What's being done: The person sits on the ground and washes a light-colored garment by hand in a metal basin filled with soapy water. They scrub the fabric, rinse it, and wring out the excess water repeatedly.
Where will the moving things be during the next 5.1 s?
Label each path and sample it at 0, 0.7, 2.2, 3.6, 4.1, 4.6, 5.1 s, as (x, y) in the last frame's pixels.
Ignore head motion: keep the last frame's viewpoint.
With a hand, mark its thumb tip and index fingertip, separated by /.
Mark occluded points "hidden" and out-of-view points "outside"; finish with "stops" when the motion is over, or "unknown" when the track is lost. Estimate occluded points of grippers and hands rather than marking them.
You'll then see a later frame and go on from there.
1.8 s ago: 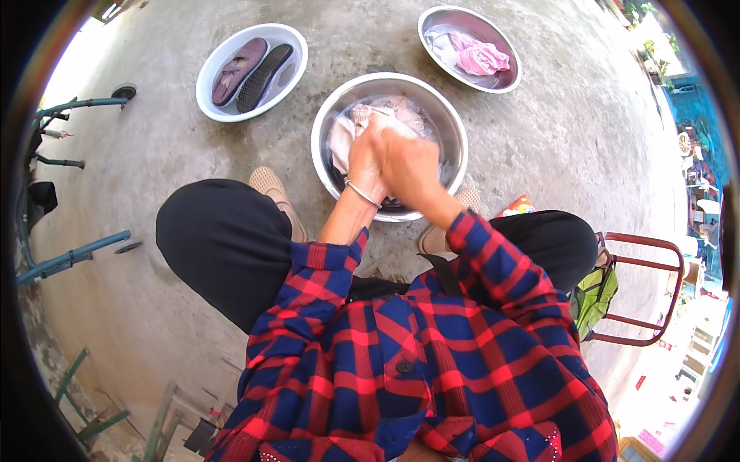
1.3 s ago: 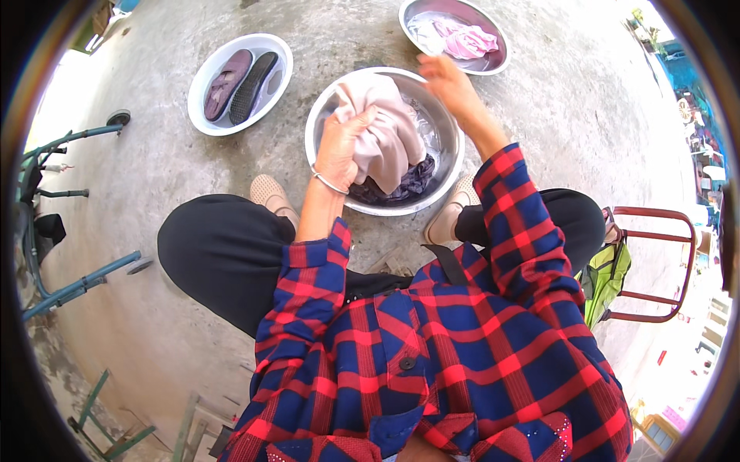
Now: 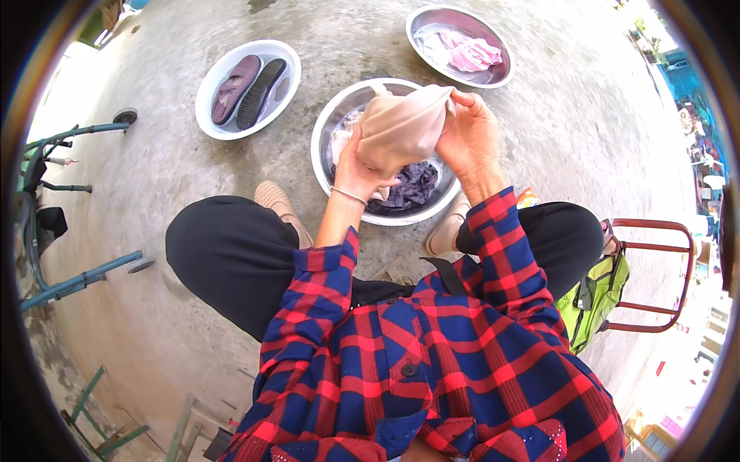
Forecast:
pale pink garment with elastic waistband: (399, 127) (371, 139) (419, 133) (373, 139) (375, 131) (377, 137) (381, 124)
left hand: (351, 124)/(378, 125) (368, 122)/(388, 117) (347, 99)/(402, 109) (362, 115)/(394, 115) (362, 130)/(378, 141) (387, 122)/(401, 126) (335, 118)/(356, 101)
right hand: (461, 95)/(440, 84) (382, 105)/(393, 107) (435, 108)/(420, 108) (372, 155)/(373, 132) (362, 167)/(371, 154) (395, 118)/(408, 114) (457, 108)/(447, 95)

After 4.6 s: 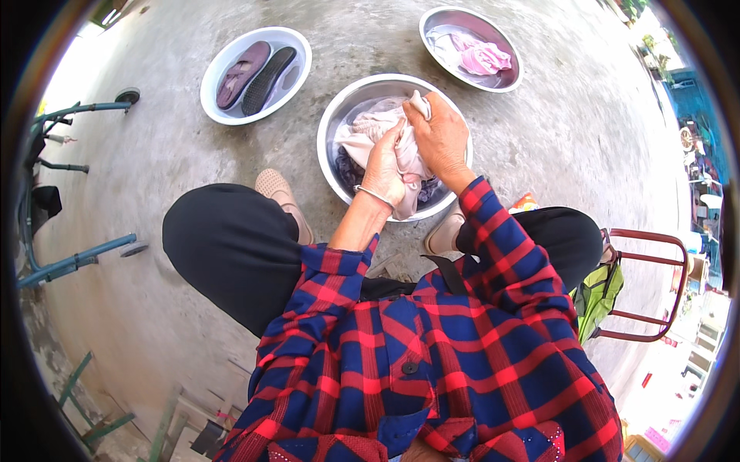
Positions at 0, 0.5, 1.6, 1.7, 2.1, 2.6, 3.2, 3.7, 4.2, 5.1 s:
pale pink garment with elastic waistband: (388, 132) (393, 119) (373, 127) (394, 143) (395, 145) (400, 152) (386, 170) (386, 172) (386, 159) (408, 132)
left hand: (400, 117)/(414, 123) (349, 110)/(370, 94) (378, 122)/(399, 120) (387, 124)/(408, 119) (387, 123)/(406, 123) (407, 141)/(409, 108) (394, 155)/(386, 155) (391, 156)/(386, 154) (377, 138)/(385, 125) (402, 60)/(422, 66)
right hand: (408, 115)/(420, 111) (470, 110)/(460, 96) (382, 126)/(397, 126) (392, 113)/(407, 116) (416, 118)/(426, 132) (434, 153)/(441, 145) (421, 161)/(420, 158) (415, 151)/(420, 152) (408, 146)/(407, 135) (413, 68)/(418, 56)

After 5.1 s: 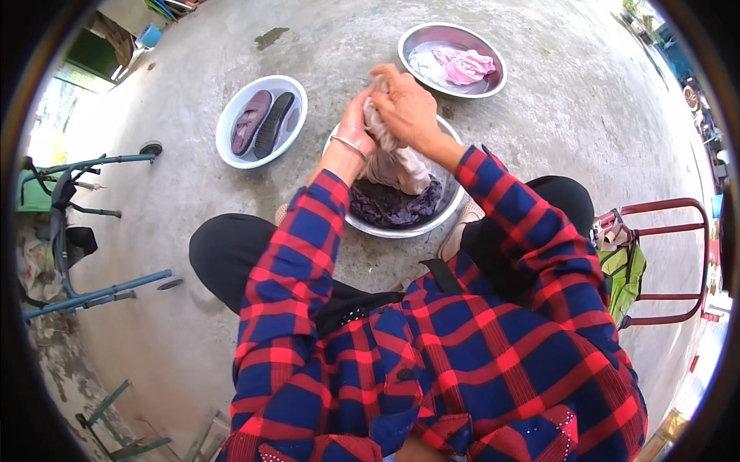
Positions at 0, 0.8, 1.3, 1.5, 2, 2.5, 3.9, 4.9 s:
pale pink garment with elastic waistband: (391, 152) (389, 149) (403, 125) (415, 113) (373, 94) (379, 160) (411, 91) (389, 122)
left hand: (375, 89)/(394, 91) (374, 91)/(389, 93) (387, 81)/(414, 97) (393, 89)/(417, 99) (363, 83)/(389, 86) (369, 92)/(383, 95) (365, 136)/(374, 127) (365, 92)/(374, 88)
right hand: (379, 95)/(383, 83) (361, 93)/(373, 89) (423, 60)/(420, 64) (434, 53)/(432, 51) (365, 125)/(376, 108) (355, 112)/(370, 109) (439, 38)/(418, 38) (402, 124)/(400, 125)

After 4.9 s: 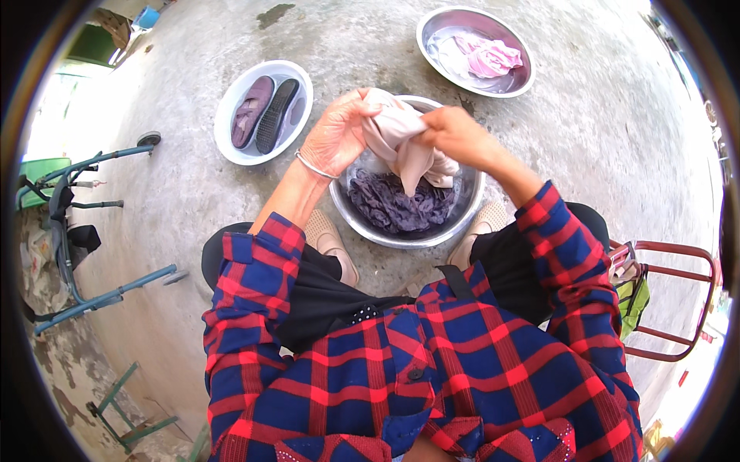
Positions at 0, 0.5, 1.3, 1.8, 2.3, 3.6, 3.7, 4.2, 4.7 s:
pale pink garment with elastic waistband: (404, 139) (432, 126) (403, 137) (428, 123) (415, 134) (405, 128) (381, 122) (405, 167) (404, 148)
left hand: (376, 105)/(387, 98) (383, 140)/(381, 120) (369, 94)/(391, 80) (381, 134)/(384, 124) (385, 98)/(395, 86) (337, 78)/(368, 80) (346, 85)/(376, 89) (386, 98)/(405, 102) (356, 132)/(349, 126)
right hand: (418, 139)/(416, 137) (472, 66)/(468, 65) (419, 131)/(410, 126) (464, 66)/(456, 65) (419, 116)/(416, 102) (420, 93)/(413, 98) (380, 123)/(384, 120) (379, 102)/(396, 111) (420, 139)/(422, 110)

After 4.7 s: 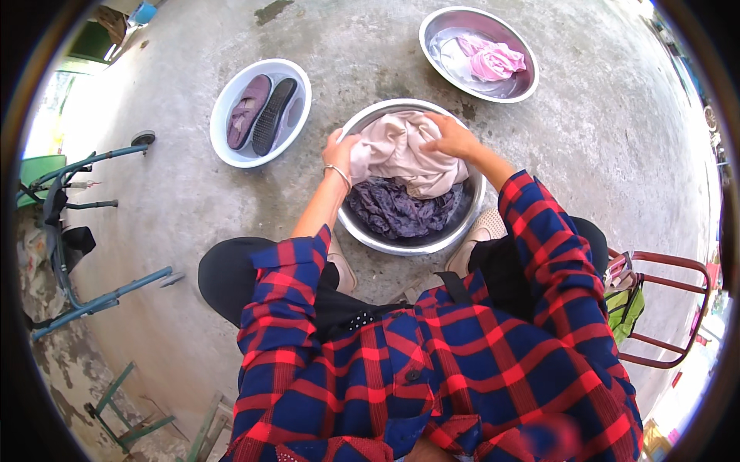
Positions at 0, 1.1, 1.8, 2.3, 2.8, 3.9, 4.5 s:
pale pink garment with elastic waistband: (406, 154) (407, 154) (438, 116) (414, 155) (404, 134) (418, 139) (420, 144)
left hand: (357, 136)/(349, 130) (402, 170)/(403, 155) (402, 150)/(397, 99) (389, 146)/(398, 142) (392, 112)/(408, 107) (350, 94)/(370, 99) (339, 120)/(359, 103)
right hand: (423, 145)/(425, 115) (420, 168)/(421, 166) (470, 68)/(450, 69) (443, 139)/(435, 144) (430, 170)/(424, 147) (481, 104)/(468, 108) (477, 107)/(470, 109)

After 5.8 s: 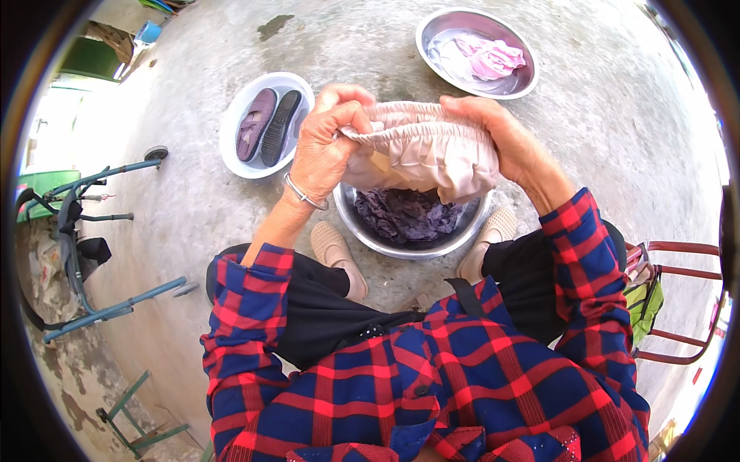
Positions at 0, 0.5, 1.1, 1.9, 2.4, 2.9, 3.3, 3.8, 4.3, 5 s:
pale pink garment with elastic waistband: (419, 148) (400, 161) (397, 162) (393, 163) (396, 160) (403, 144) (368, 148) (387, 178) (426, 133) (409, 86)
left hand: (362, 143)/(366, 138) (367, 121)/(359, 111) (367, 128)/(378, 116) (374, 131)/(384, 115) (353, 121)/(368, 115) (349, 113)/(366, 112) (356, 94)/(377, 112) (375, 108)/(403, 116) (347, 151)/(342, 121) (406, 177)/(405, 112)
right hand: (448, 102)/(435, 110) (417, 184)/(406, 152) (409, 167)/(415, 142) (426, 137)/(423, 152) (427, 133)/(420, 134) (465, 112)/(453, 108) (369, 171)/(381, 149) (376, 134)/(392, 127) (434, 78)/(446, 83) (441, 10)/outside

